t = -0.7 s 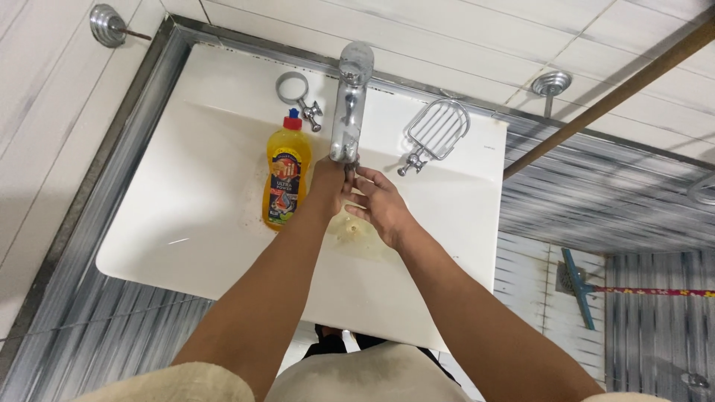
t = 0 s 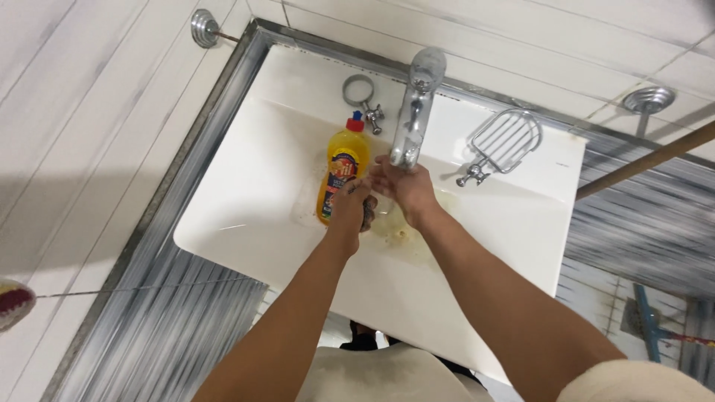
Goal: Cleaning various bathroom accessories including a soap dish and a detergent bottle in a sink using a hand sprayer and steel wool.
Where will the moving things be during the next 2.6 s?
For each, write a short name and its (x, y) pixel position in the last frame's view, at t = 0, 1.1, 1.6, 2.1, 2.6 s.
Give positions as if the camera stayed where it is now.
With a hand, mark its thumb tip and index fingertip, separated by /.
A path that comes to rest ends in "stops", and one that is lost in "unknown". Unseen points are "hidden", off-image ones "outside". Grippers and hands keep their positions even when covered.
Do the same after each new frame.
steel wool scrubber: (369, 212) (370, 195) (380, 204) (416, 217) (399, 229)
chrome wire soap dish: (503, 142) (503, 142) (503, 142) (520, 158) (468, 198)
left hand: (369, 183)/(370, 190) (371, 189)/(372, 187) (385, 199)/(380, 185) (418, 212)/(419, 201) (400, 223)/(402, 213)
right hand: (387, 161)/(378, 161) (398, 159)/(386, 156) (405, 179)/(398, 171) (517, 193)/(494, 192) (487, 250)/(477, 256)

